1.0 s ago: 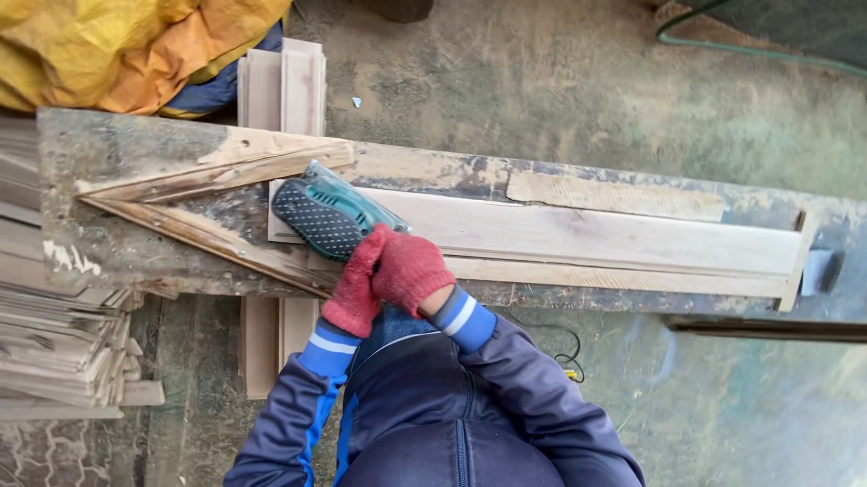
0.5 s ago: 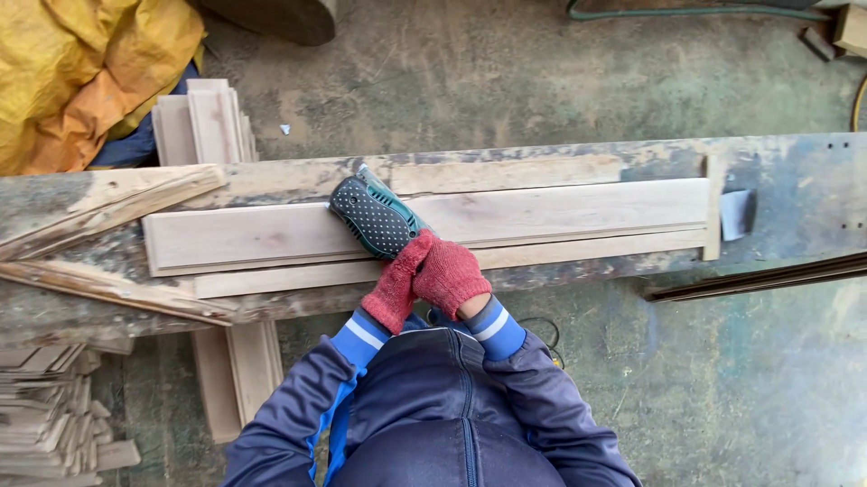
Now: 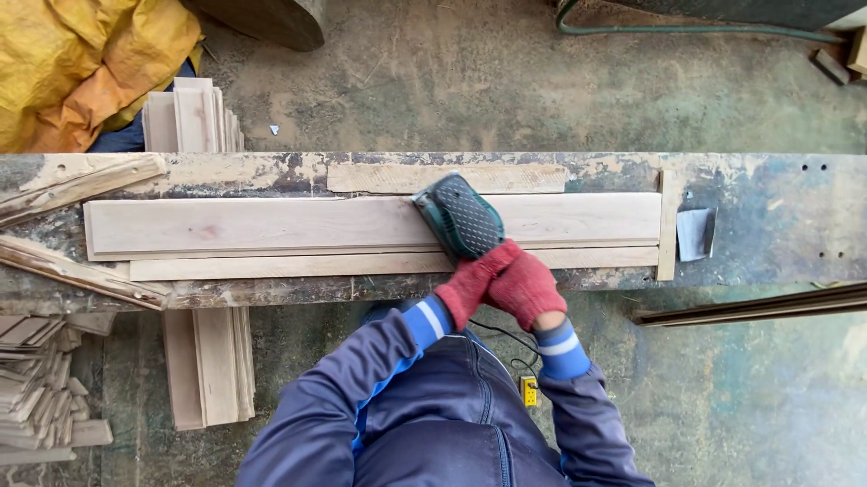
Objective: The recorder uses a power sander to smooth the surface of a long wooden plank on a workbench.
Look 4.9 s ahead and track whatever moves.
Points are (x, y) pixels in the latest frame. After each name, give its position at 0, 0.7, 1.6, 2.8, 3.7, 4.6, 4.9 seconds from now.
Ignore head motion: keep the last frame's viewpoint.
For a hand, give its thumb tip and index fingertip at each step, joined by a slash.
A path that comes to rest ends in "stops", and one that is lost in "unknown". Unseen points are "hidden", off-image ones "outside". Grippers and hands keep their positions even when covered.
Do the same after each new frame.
teal power sander: (459, 221) (564, 237) (489, 230) (472, 218) (620, 234) (698, 242) (785, 226)
left hand: (516, 253)/(504, 237) (635, 281)/(613, 267) (557, 208)/(541, 219) (549, 209)/(523, 214) (682, 277)/(665, 267) (771, 313)/(733, 272) (668, 289)/(675, 296)
right hand: (478, 267)/(490, 263) (583, 298)/(592, 283) (548, 248)/(535, 229) (516, 255)/(515, 230) (633, 296)/(641, 268) (712, 299)/(710, 288) (786, 276)/(768, 256)

